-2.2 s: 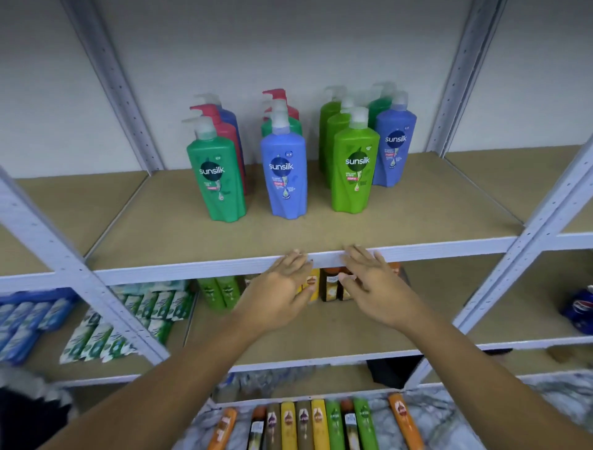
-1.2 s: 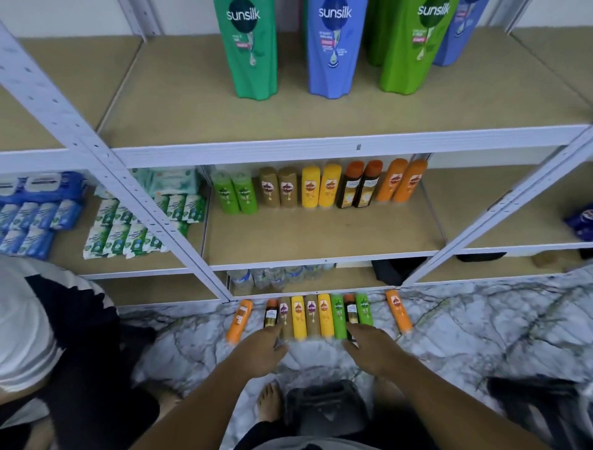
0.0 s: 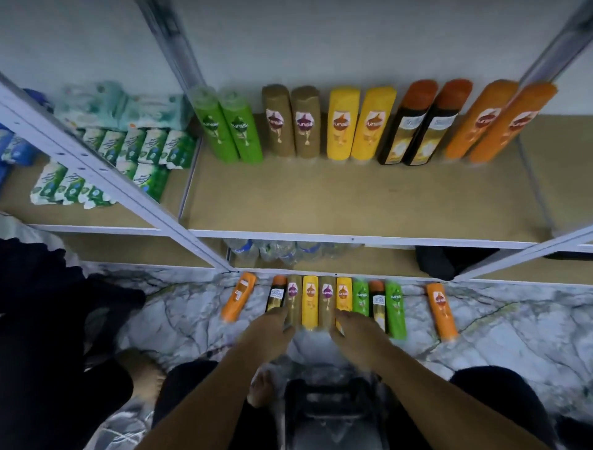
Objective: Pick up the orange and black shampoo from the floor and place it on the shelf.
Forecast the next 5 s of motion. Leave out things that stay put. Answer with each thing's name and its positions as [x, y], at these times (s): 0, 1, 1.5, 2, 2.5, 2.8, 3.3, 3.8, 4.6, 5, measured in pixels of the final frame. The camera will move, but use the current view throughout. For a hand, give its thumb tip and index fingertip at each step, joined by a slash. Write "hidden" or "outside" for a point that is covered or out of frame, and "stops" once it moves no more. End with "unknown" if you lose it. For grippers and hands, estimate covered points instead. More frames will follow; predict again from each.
orange Sunsilk bottle: [238, 297] [238, 297] [238, 297] [238, 297] [245, 289] [249, 293] [249, 293] [252, 308] [225, 247] [223, 201]
black Safi Shayla bottle: [276, 295] [276, 295] [276, 295] [276, 295] [268, 305] [268, 304] [265, 295] [271, 307] [260, 250] [254, 201]
left hand: [295, 324]/[292, 319] [286, 335]/[284, 332] [267, 334]/[260, 323] [245, 312]/[237, 300] [247, 305]/[237, 288] [252, 305]/[245, 294] [252, 302]/[245, 290] [263, 315]/[254, 303] [229, 254]/[210, 230] [219, 198]/[200, 176]
right hand: [331, 327]/[332, 315] [303, 343]/[306, 322] [282, 337]/[282, 322] [269, 308]/[273, 301] [262, 304]/[278, 294] [262, 305]/[274, 296] [260, 305]/[269, 287] [266, 318]/[269, 298] [251, 260]/[257, 235] [241, 205]/[246, 181]

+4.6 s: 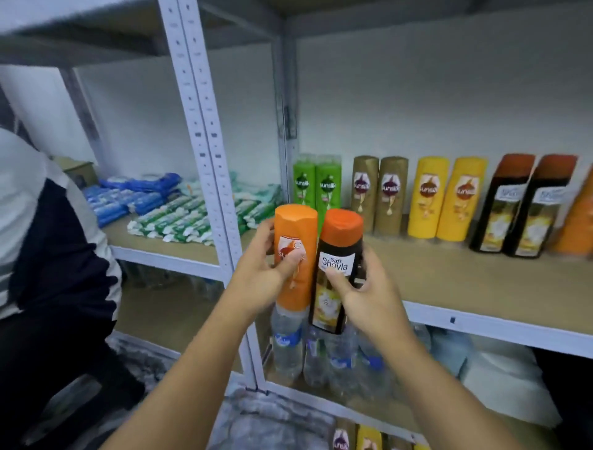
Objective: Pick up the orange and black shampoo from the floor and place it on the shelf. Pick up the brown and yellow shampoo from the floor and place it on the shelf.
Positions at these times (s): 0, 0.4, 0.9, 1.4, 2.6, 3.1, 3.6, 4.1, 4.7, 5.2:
orange Sunsilk bottle: [295, 258] [300, 222] [298, 211] [296, 203] stops
black Safi Shayla bottle: [335, 271] [330, 222] [319, 208] [319, 201] [329, 197] stops
brown Sunsilk bottle: [343, 436] [343, 436] [343, 436] [343, 436] [343, 436] [343, 436] [343, 436] outside outside [323, 428]
yellow Sunsilk bottle: [370, 440] [370, 440] [370, 440] [370, 440] [370, 440] [370, 440] [370, 440] outside outside [351, 429]
left hand: [303, 247]/[291, 217] [305, 204]/[295, 180] [305, 235]/[293, 206] [300, 230]/[290, 209] [312, 267]/[303, 274] [353, 355]/[350, 336] outside outside/[338, 445] outside [336, 446]/[325, 411]
right hand: [326, 268]/[340, 239] [325, 218]/[336, 194] [317, 240]/[324, 217] [320, 243]/[327, 222] [337, 278]/[343, 262] [374, 360]/[374, 333] outside outside/[371, 442] outside [341, 440]/[351, 410]

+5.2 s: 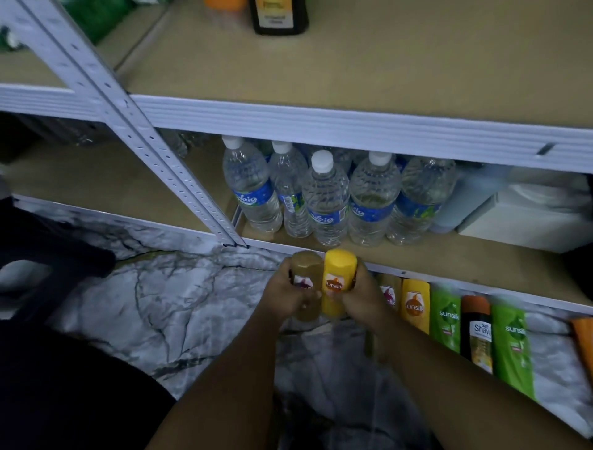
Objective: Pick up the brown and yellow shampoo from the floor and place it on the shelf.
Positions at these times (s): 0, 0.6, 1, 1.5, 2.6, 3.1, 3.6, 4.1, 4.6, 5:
brown Sunsilk bottle: [306, 283] [305, 304] [307, 297] outside outside outside outside stops
yellow Sunsilk bottle: [337, 283] [338, 310] [355, 311] hidden outside outside outside stops
left hand: [320, 300]/[308, 268] [318, 320]/[307, 296] [330, 291]/[310, 256] unknown
right hand: [326, 293]/[339, 263] [327, 321]/[336, 293] [338, 300]/[358, 276] unknown

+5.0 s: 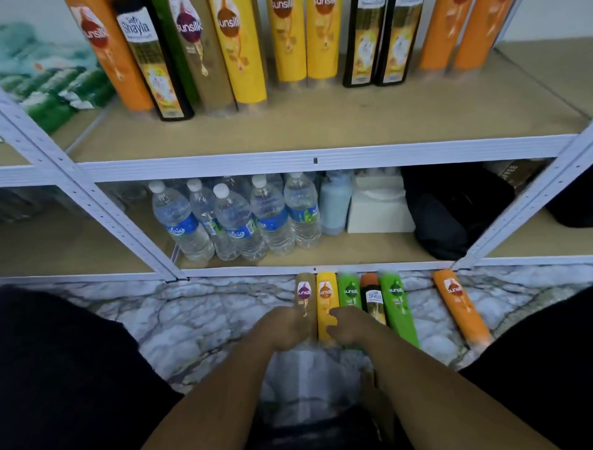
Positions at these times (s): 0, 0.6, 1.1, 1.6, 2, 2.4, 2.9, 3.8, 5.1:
brown Sunsilk bottle: [305, 304] [303, 297] [282, 305] [273, 293] [272, 292] [271, 308] [272, 314] [259, 104] [280, 46]
yellow Sunsilk bottle: [327, 306] [324, 300] [306, 306] [297, 292] [298, 288] [299, 305] [300, 311] [309, 103] [326, 37]
left hand: [311, 327]/[305, 324] [308, 304]/[300, 296] [293, 309]/[278, 300] [286, 304]/[276, 282] [284, 307]/[274, 287] [282, 319]/[272, 298] [278, 325]/[272, 304] [269, 65]/[254, 31] [296, 99]/[275, 88]
right hand: [326, 325]/[331, 308] [326, 302]/[330, 300] [299, 311]/[311, 299] [292, 304]/[302, 277] [293, 302]/[301, 281] [297, 318]/[300, 296] [296, 321]/[301, 300] [306, 63]/[314, 25] [319, 90]/[331, 46]

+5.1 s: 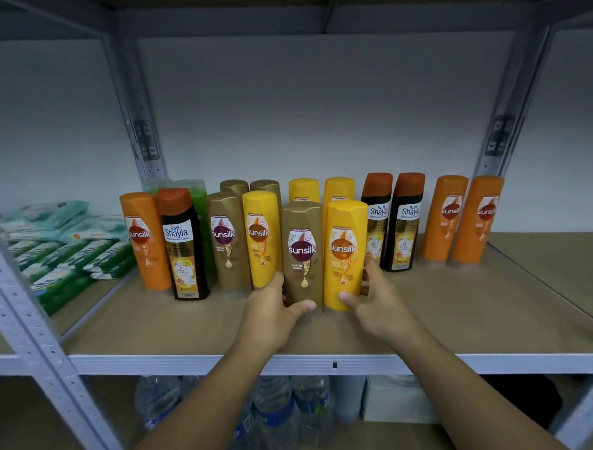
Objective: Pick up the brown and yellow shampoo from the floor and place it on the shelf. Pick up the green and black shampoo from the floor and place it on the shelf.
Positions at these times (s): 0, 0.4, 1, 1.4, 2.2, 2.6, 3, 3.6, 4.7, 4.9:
brown Sunsilk bottle: [302, 256] [308, 246] stops
yellow Sunsilk bottle: [345, 255] [348, 246] [344, 242] [344, 246] stops
left hand: [315, 301]/[294, 287] [318, 290]/[301, 273] [314, 285]/[300, 273] [319, 320]/[304, 322] outside outside outside outside outside outside
right hand: [337, 294]/[347, 257] [343, 293]/[353, 262] [342, 287]/[352, 257] [346, 318]/[353, 301] outside outside outside outside outside outside

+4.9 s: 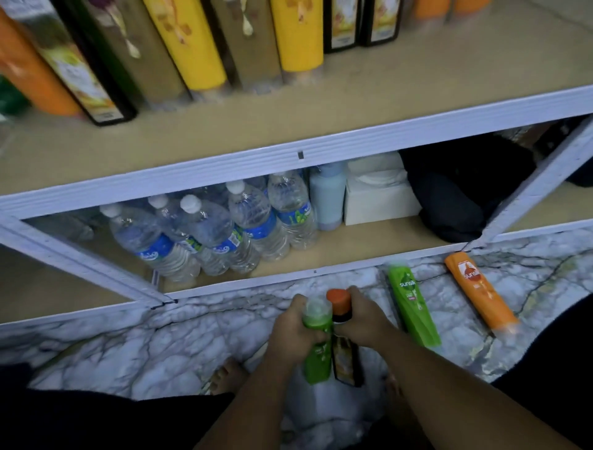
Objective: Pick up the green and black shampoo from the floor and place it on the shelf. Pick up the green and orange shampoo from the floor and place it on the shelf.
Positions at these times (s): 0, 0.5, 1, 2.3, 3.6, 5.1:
green Sunsilk bottle: [317, 340] [297, 343] [295, 341] [277, 194] outside outside
black Safi Shayla bottle: [344, 336] [324, 330] [319, 324] [348, 190] outside outside
left hand: [328, 339]/[311, 315] [303, 355]/[292, 329] [304, 353]/[293, 327] [308, 178]/[266, 125] [372, 62]/[348, 50] [379, 200]/[361, 179]
right hand: [333, 331]/[339, 305] [323, 345]/[323, 318] [316, 340]/[320, 316] [336, 166]/[352, 125] [404, 30]/outside [411, 198]/[409, 167]

